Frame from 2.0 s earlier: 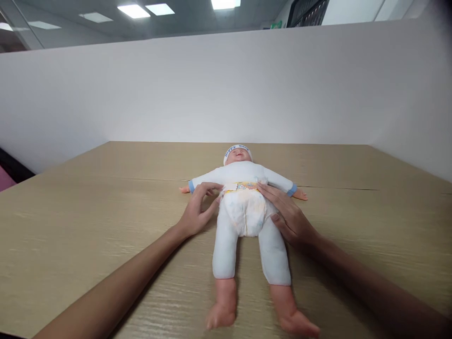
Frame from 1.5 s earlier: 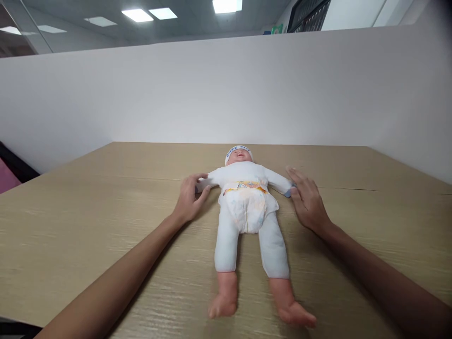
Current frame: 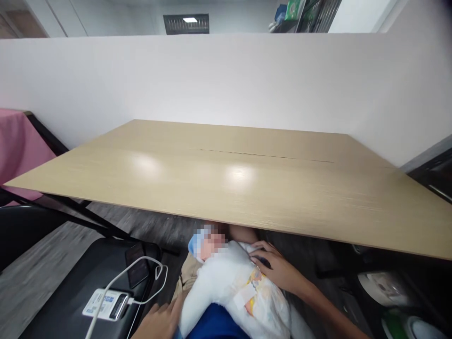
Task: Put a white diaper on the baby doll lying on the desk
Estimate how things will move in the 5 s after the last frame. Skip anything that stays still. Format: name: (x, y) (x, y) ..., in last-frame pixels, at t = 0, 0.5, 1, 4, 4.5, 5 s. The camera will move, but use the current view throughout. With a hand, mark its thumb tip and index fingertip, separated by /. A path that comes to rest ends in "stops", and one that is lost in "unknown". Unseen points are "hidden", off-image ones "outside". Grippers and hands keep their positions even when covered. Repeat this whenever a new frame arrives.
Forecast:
baby doll in white outfit: (230, 279) (237, 278) (238, 280) (227, 286) (218, 286) (292, 260)
white diaper: (266, 303) (266, 302) (268, 310) (258, 269) stops
left hand: (194, 329)/(192, 295) (258, 292)/(265, 280) (250, 305)/(254, 297) outside/(278, 313) outside/(299, 336) (219, 241)/(206, 206)
right hand: (254, 259)/(249, 258) (260, 257)/(257, 265) (250, 271)/(244, 274) (247, 258)/(242, 242) (234, 254)/(226, 240) unknown

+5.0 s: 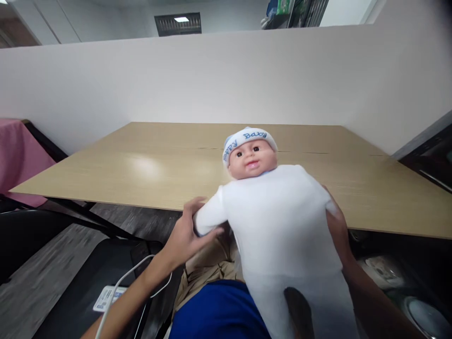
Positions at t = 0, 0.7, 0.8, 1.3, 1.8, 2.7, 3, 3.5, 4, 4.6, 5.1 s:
baby doll in white outfit: (286, 243) (261, 220) (261, 219) (256, 195) (253, 185) (252, 178) (249, 171) (244, 153) (242, 144) stops
left hand: (218, 230)/(204, 199) (221, 202)/(217, 195) (220, 203)/(214, 195) (219, 189)/(212, 183) (218, 184)/(213, 176) (218, 177)/(213, 170) (217, 171)/(212, 165) (217, 154)/(213, 147) (216, 145)/(212, 139) (213, 146)/(210, 138) (207, 148)/(205, 142)

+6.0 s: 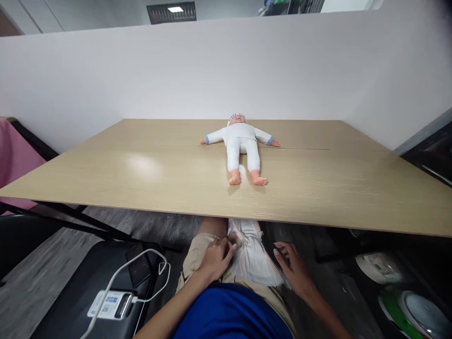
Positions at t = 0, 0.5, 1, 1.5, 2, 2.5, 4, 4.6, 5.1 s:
baby doll in white outfit: (241, 140) (241, 140) (241, 140) (241, 140) (241, 140) (241, 140) (236, 135) (237, 128) (234, 128)
white diaper: (251, 253) (252, 254) (282, 284) (250, 248) (251, 252) (247, 248) (245, 226) hidden hidden
right hand: (277, 252)/(276, 247) (256, 241)/(257, 245) (292, 305)/(295, 262) (254, 242)/(256, 242) (264, 238)/(273, 229) (232, 214)/(230, 197) (234, 205)/(230, 185) unknown

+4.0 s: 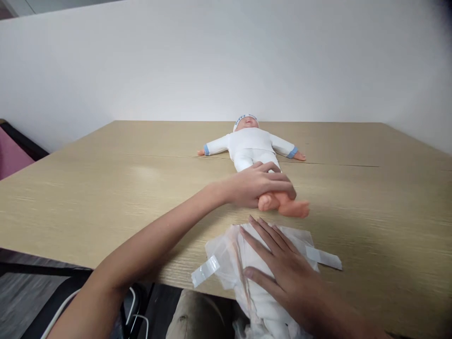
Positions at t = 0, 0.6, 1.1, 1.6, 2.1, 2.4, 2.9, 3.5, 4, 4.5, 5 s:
baby doll in white outfit: (252, 153) (254, 143) (250, 141) (251, 147) (248, 152) (248, 152) (248, 168) stops
white diaper: (265, 301) hidden hidden (251, 192) (251, 192) (251, 192) (250, 191) (252, 161) (249, 164) (249, 177) (249, 182)
left hand: (274, 198)/(289, 200) (285, 132)/(289, 119) (283, 139)/(286, 123) (270, 181)/(280, 159) (212, 202)/(238, 191) (217, 197)/(240, 193) (239, 210)/(238, 191) (238, 143)/(236, 147) (238, 143)/(237, 149) (225, 151)/(223, 149) (282, 168)/(274, 165)

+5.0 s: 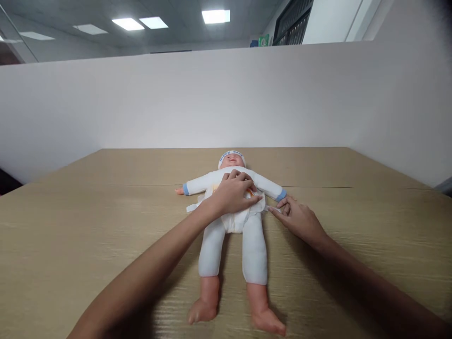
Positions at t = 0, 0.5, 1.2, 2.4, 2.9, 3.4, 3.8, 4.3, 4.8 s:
left hand: (263, 198)/(256, 194) (264, 205)/(255, 190) (252, 198)/(253, 178) (198, 192)/(190, 202) (200, 187)/(192, 197) (221, 186)/(214, 194) (225, 189)/(219, 189) (220, 193)/(224, 192) (227, 250)/(227, 255)
right hand: (271, 208)/(280, 209) (272, 201)/(284, 213) (249, 213)/(241, 191) (209, 192)/(221, 192) (203, 203)/(206, 208) (225, 192)/(236, 192) (227, 195)/(235, 193) (223, 188)/(231, 188) (232, 259)/(234, 261)

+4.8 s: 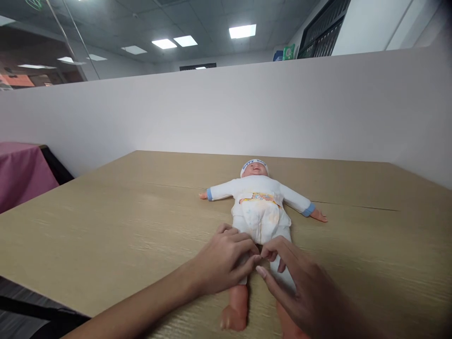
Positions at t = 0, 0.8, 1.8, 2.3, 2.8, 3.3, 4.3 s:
left hand: (258, 257)/(257, 263) (255, 237)/(248, 238) (254, 235)/(242, 223) (255, 235)/(240, 220) (253, 228)/(245, 237) (254, 228)/(242, 237) (230, 195)/(224, 184)
right hand: (265, 267)/(267, 269) (267, 246)/(268, 249) (264, 251)/(268, 246) (270, 238)/(277, 236) (271, 240)/(273, 243) (270, 234)/(273, 239) (287, 198)/(293, 188)

